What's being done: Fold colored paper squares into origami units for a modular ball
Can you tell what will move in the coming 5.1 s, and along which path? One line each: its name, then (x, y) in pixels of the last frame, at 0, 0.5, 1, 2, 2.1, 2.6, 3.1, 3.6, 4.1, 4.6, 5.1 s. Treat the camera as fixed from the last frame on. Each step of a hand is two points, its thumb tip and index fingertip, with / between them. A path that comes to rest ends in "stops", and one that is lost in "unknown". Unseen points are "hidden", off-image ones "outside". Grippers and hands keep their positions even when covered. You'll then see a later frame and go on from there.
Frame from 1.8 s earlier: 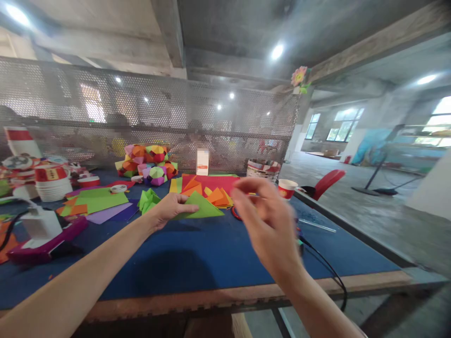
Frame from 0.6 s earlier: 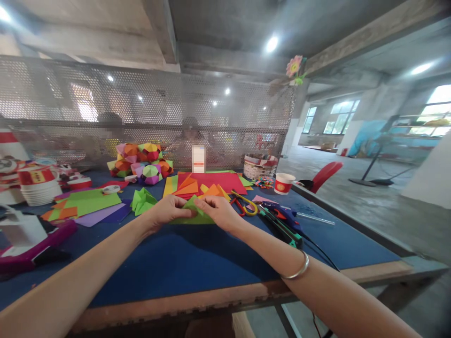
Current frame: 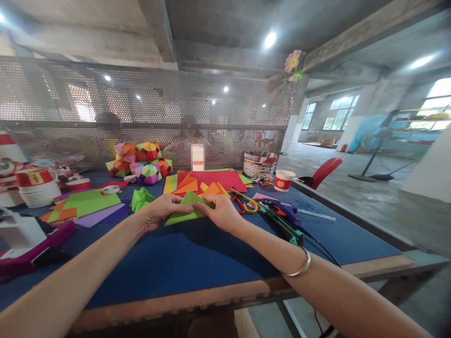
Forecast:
green origami paper: (189, 207) (190, 202) (190, 201) (206, 191) (212, 185) (191, 200) (193, 202) (186, 199) (186, 200) (197, 201) (197, 200)
left hand: (198, 211)/(196, 210) (198, 215)/(194, 215) (199, 214)/(190, 220) (183, 209)/(176, 212) (178, 204)/(171, 207) (200, 215)/(195, 218) (197, 217)/(191, 220) (186, 214)/(181, 218) (188, 217)/(182, 219) (189, 218)/(180, 221) (184, 196)/(180, 199)
right hand: (189, 202)/(207, 213) (190, 199)/(209, 211) (193, 199)/(207, 210) (212, 185)/(228, 195) (217, 183)/(232, 192) (196, 201)/(210, 209) (194, 214)/(196, 200) (202, 208)/(203, 197) (194, 204)/(199, 205) (191, 216)/(203, 217) (198, 211)/(206, 214)

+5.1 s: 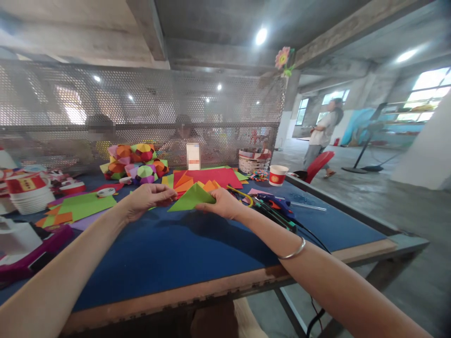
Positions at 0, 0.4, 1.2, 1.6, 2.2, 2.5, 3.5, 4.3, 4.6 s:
green origami paper: (193, 198) (190, 203) (189, 202) (189, 203) (179, 191) (182, 194) (188, 196) stops
left hand: (180, 194)/(176, 198) (192, 205)/(185, 210) (193, 193)/(186, 207) (194, 205)/(196, 196) (180, 187)/(187, 187) (187, 196)/(189, 191) (191, 197)/(190, 199) (192, 199)/(192, 194) (193, 201)/(192, 196)
right hand: (194, 209)/(202, 211) (186, 207)/(196, 206) (198, 198)/(193, 202) (198, 194)/(188, 196) (200, 199)/(192, 201) (197, 202)/(190, 198) (194, 193)/(212, 195) (197, 191)/(205, 182) (197, 188)/(203, 195)

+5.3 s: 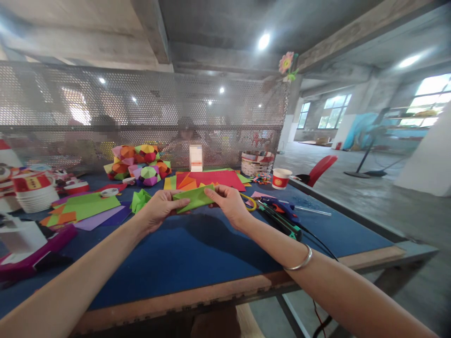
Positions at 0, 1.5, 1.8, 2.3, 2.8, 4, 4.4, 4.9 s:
green origami paper: (195, 198) (188, 201) (184, 207) (184, 210) (187, 199) (190, 191) (190, 191) (193, 196)
left hand: (196, 203)/(194, 199) (195, 203)/(195, 202) (196, 200)/(190, 203) (196, 202)/(193, 204) (189, 196)/(194, 200) (189, 191)/(185, 188) (187, 191)/(184, 189) (193, 195)/(187, 193)
right hand: (202, 189)/(208, 198) (198, 206)/(200, 207) (194, 204)/(198, 204) (195, 205)/(192, 199) (197, 201)/(200, 198) (204, 193)/(210, 198) stops

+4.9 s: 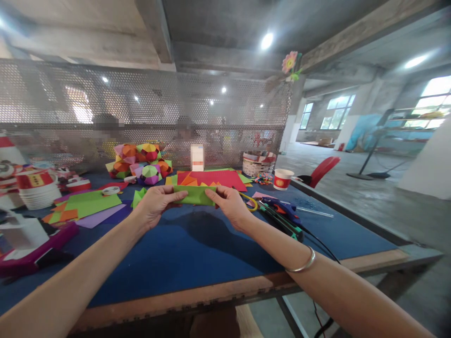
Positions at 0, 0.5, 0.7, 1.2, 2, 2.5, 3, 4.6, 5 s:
green origami paper: (195, 195) (196, 195) (197, 197) (196, 223) (199, 228) (196, 226) stops
left hand: (195, 194)/(188, 192) (196, 197)/(188, 195) (197, 203)/(189, 199) (187, 227)/(182, 228) (189, 232)/(197, 238) (186, 233)/(206, 240) (171, 239)/(196, 247) (201, 213)/(201, 211) (205, 224)/(203, 216)
right hand: (204, 190)/(213, 200) (206, 189)/(214, 200) (206, 191)/(215, 200) (207, 216)/(206, 220) (210, 219)/(205, 216) (207, 219)/(204, 220) (206, 218)/(204, 219) (206, 228)/(204, 212) unknown

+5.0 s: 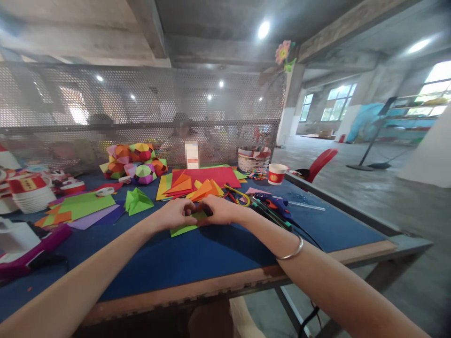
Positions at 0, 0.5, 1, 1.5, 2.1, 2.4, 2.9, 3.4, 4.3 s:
green origami paper: (189, 223) (183, 216) (178, 198) (180, 197) (182, 209) (176, 206) (169, 203) stops
red and yellow scissors: (236, 196) (236, 196) (227, 195) (223, 174) (205, 189) (204, 189) (201, 199) (198, 201) (197, 201)
left hand: (196, 221)/(195, 214) (196, 214)/(192, 216) (189, 192)/(188, 190) (190, 192)/(190, 189) (197, 202)/(196, 203) (190, 191)/(186, 195) (183, 190)/(182, 191) stops

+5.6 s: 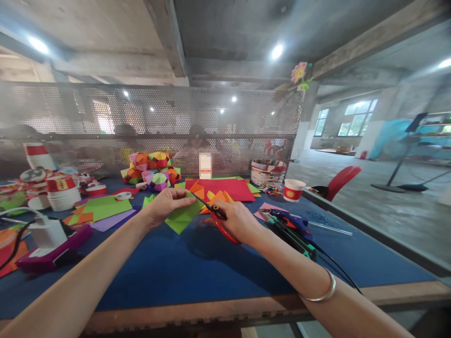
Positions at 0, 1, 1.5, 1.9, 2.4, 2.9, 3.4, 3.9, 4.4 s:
green origami paper: (185, 212) (187, 216) (187, 215) (182, 217) (185, 226) (195, 221) (196, 213) (197, 216) (199, 215)
red and yellow scissors: (217, 215) (220, 214) (217, 213) (239, 203) (255, 213) stops
left hand: (200, 200)/(198, 202) (199, 203)/(191, 198) (201, 202)/(195, 203) (199, 199)/(195, 200) (203, 208)/(200, 212) (204, 202)/(201, 210) unknown
right hand: (204, 221)/(211, 216) (208, 208)/(219, 221) (206, 214)/(212, 216) (241, 204)/(242, 199) (203, 213)/(205, 204) (208, 216)/(206, 205) (209, 210)/(209, 200) (211, 212)/(210, 200) (213, 208)/(211, 196)

